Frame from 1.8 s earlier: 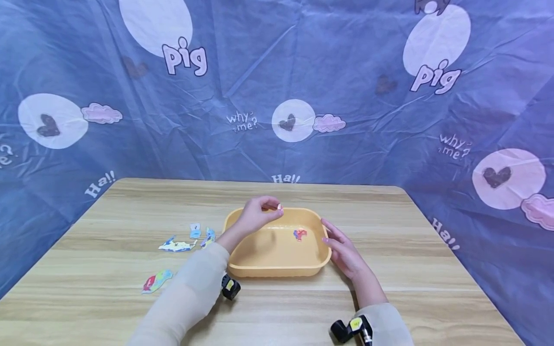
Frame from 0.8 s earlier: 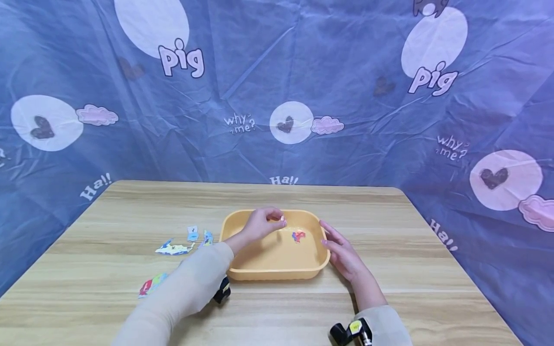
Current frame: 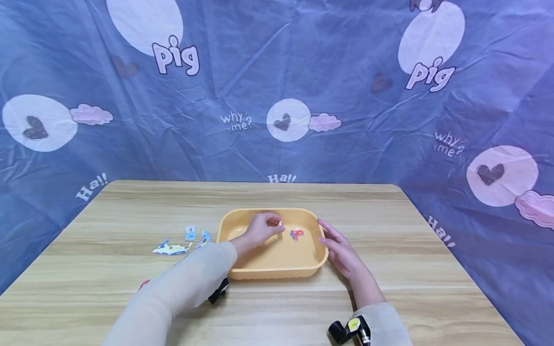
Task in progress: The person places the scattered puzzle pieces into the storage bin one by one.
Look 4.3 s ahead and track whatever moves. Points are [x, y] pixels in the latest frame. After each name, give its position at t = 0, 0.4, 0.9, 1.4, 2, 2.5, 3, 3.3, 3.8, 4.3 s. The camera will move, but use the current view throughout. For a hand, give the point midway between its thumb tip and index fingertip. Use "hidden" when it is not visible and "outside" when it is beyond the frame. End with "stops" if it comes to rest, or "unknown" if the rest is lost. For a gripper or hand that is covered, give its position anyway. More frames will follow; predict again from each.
tiny pink and white puzzle piece: [280, 223] [281, 226] [281, 227] [281, 228] [281, 229] [281, 232] stops
left hand: [288, 227] [288, 229] [287, 230] [287, 231] [287, 232] [287, 230] [287, 223] [284, 209] [274, 196] [251, 189]

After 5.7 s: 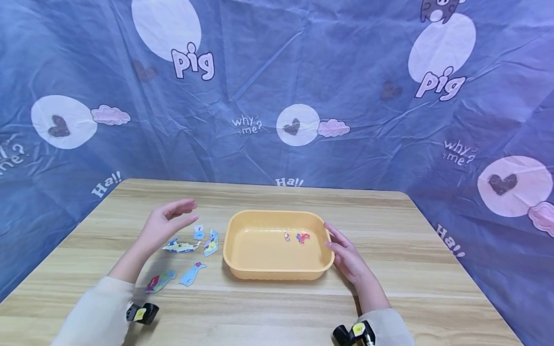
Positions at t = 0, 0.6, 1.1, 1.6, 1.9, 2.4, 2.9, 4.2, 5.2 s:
left hand: [197, 210] [175, 227] [170, 231] [171, 237] [174, 241] [178, 244] [178, 245] stops

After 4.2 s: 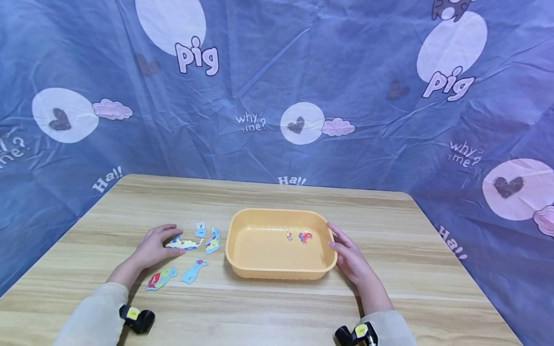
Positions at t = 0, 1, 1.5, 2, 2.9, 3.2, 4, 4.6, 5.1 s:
long cream and blue puzzle piece: [183, 244] [183, 244] [182, 242] [183, 238] [194, 224] [201, 218] [218, 211] [237, 213] [251, 216]
left hand: [185, 242] [184, 242] [183, 239] [184, 236] [196, 222] [203, 217] [220, 209] [239, 212] [252, 215]

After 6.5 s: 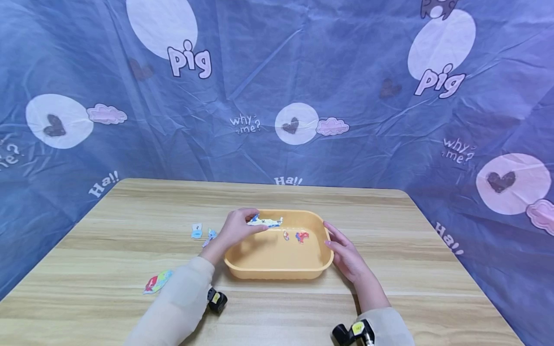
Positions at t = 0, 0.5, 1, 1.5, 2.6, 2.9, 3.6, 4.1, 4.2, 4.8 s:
long cream and blue puzzle piece: [265, 222] [266, 226] [267, 228] [266, 231] [266, 236] stops
left hand: [268, 220] [269, 225] [266, 232] [268, 233] [266, 239] [264, 241] [265, 233] [260, 213] [256, 211] [228, 203]

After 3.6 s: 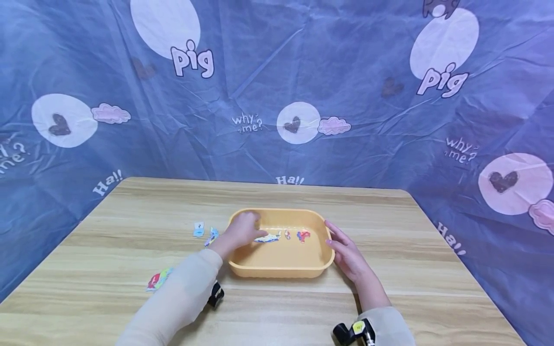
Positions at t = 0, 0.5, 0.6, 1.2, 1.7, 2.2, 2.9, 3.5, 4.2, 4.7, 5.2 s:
left hand: [267, 232] [261, 212] [258, 209] [230, 202] [210, 209] [199, 219] [199, 236] [200, 241] [201, 236] [198, 234] [193, 236]

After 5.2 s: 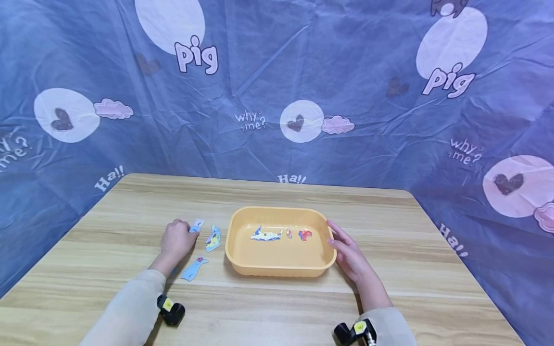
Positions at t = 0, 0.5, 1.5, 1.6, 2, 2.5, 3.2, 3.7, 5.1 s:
small light blue rectangular puzzle piece: [197, 226] [197, 226] [199, 220] [199, 219] [202, 213] [208, 209] [218, 207] [231, 205] [272, 213]
left hand: [195, 234] [194, 233] [196, 227] [197, 225] [199, 220] [205, 215] [214, 212] [227, 208] [268, 216]

